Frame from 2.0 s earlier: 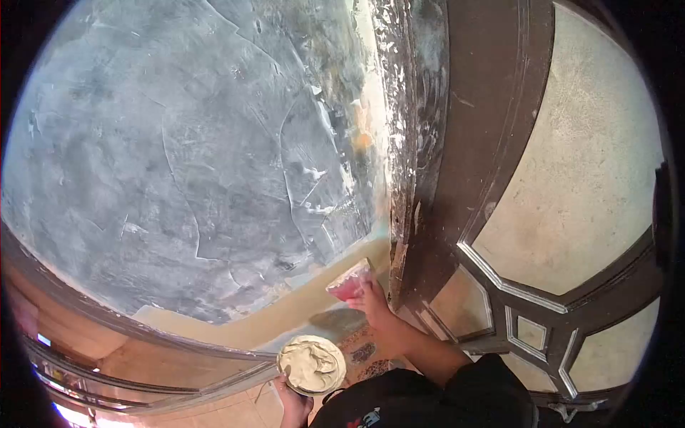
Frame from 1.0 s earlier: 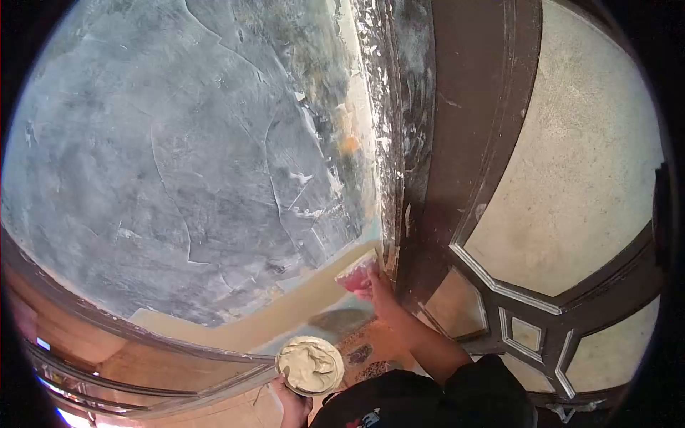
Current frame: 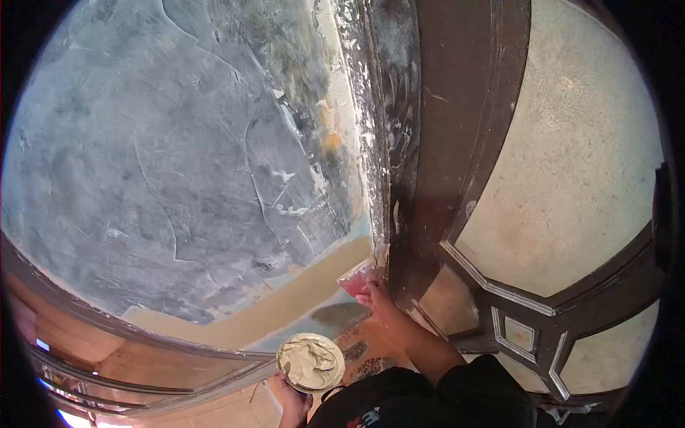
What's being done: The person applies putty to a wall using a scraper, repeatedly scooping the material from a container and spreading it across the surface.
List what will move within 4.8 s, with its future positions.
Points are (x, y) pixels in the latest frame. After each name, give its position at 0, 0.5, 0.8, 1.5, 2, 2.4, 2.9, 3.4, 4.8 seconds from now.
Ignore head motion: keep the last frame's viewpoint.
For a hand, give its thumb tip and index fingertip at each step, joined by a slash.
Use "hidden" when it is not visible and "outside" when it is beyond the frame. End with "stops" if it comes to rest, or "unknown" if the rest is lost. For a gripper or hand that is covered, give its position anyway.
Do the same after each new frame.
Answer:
red plastic putty scraper: (358, 278) (361, 293) (356, 295) (312, 315) (288, 334) (339, 311) (350, 277) (349, 256) (345, 261)
round tub of cream putty: (310, 362) (313, 362) (310, 359) (279, 359) (269, 374) (294, 381) (294, 377) (312, 366) (309, 365)
left hand: (280, 370)/(294, 355) (283, 370)/(296, 355) (280, 370)/(293, 354) (251, 377)/(264, 354) (245, 388)/(256, 367) (266, 392)/(279, 371) (267, 387)/(278, 370) (284, 375)/(295, 361) (282, 373)/(291, 358)
right hand: (367, 277)/(366, 276) (370, 291)/(371, 293) (368, 291)/(372, 290) (330, 335)/(327, 330) (307, 351)/(307, 348) (351, 310)/(351, 310) (359, 268)/(358, 269) (362, 256)/(359, 255) (360, 259)/(356, 260)

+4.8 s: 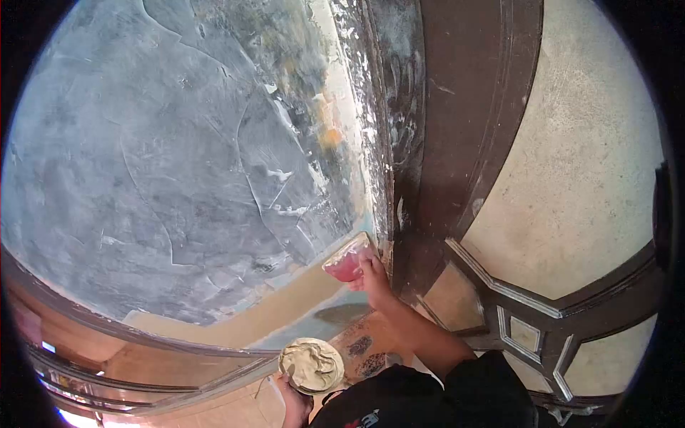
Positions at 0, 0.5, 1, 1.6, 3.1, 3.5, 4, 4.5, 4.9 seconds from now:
red plastic putty scraper: (348, 259) (355, 260) (352, 263) (351, 287) (281, 320) (271, 338) (232, 347) (192, 365) (66, 318)
round tub of cream putty: (311, 365) (313, 362) (322, 359) (306, 371) (253, 405) (241, 410) (237, 405) (235, 406) (221, 406)
left hand: (285, 373)/(294, 358) (287, 370)/(297, 356) (296, 366)/(305, 351) (281, 381)/(290, 364) (231, 413)/(242, 399) (222, 415)/(231, 402) (219, 410)/(229, 397) (218, 412)/(227, 399) (205, 413)/(213, 399)
right hand: (363, 257)/(359, 258) (369, 255)/(366, 256) (362, 263)/(361, 259) (361, 284)/(360, 284) (286, 322)/(290, 318) (269, 347)/(268, 344) (236, 356)/(230, 352) (195, 367)/(192, 363) (77, 331)/(72, 324)

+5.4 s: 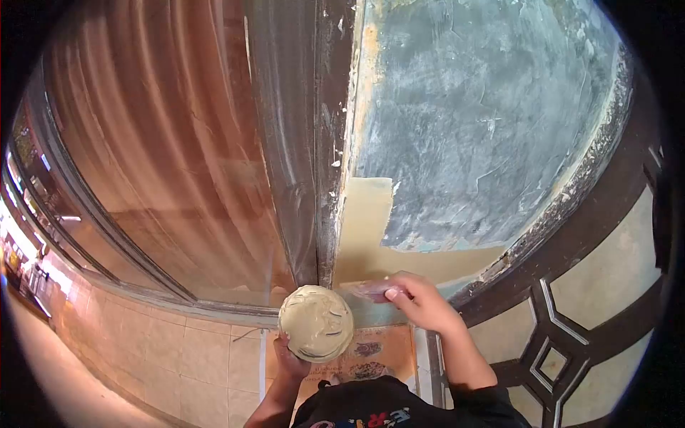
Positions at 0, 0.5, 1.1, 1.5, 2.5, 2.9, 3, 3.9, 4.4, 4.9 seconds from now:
red plastic putty scraper: (370, 290) (380, 293) (409, 290) (426, 298) (435, 300) (379, 301) (372, 291) (359, 263) (360, 260) (365, 269)
round tub of cream putty: (316, 323) (338, 319) (374, 324) (392, 334) (389, 359) (342, 364) (333, 363) (316, 353) stops
left hand: (290, 334)/(301, 319) (324, 342)/(322, 319) (360, 338)/(361, 323) (379, 338)/(376, 324) (368, 358)/(373, 349) (318, 363)/(328, 352) (308, 362)/(319, 351) (292, 347)/(304, 339) stops
right hand: (391, 292)/(387, 282) (393, 310)/(387, 298) (411, 322)/(408, 312) (434, 330)/(429, 326) (447, 302)/(443, 303) (395, 300)/(385, 305) (387, 292)/(377, 293) (373, 267)/(364, 266) (375, 266)/(367, 267) (380, 272)/(372, 273)

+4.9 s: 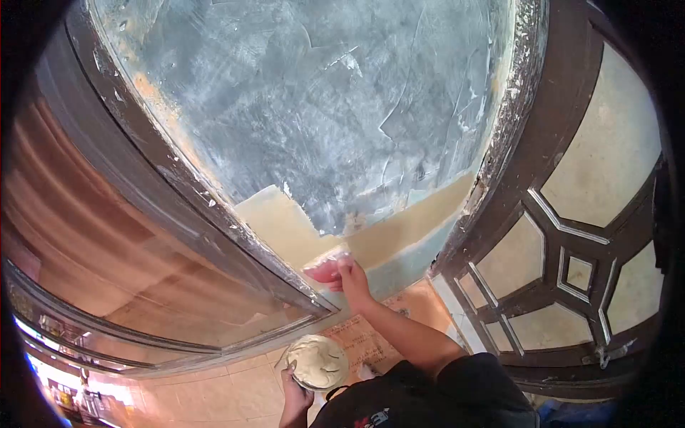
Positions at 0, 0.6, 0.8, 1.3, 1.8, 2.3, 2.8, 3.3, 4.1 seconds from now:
red plastic putty scraper: (327, 265) (334, 276) (319, 264) (316, 260) (316, 259) (327, 276) (327, 275) (336, 277) (361, 278)
round tub of cream putty: (318, 362) (321, 359) (323, 359) (323, 360) (323, 359) (324, 361) (325, 359) (323, 360) (334, 359)
left hand: (291, 365)/(303, 353) (295, 361)/(307, 350) (296, 361)/(308, 349) (296, 361)/(308, 350) (297, 361)/(309, 349) (296, 362)/(309, 350) (297, 360)/(310, 350) (297, 361)/(309, 351) (309, 359)/(322, 349)
right hand: (342, 262)/(337, 266) (346, 269)/(340, 275) (338, 262)/(330, 267) (333, 258)/(326, 259) (333, 258)/(327, 259) (343, 274)/(336, 278) (341, 270)/(339, 274) (349, 272)/(349, 276) (376, 275)/(380, 276)

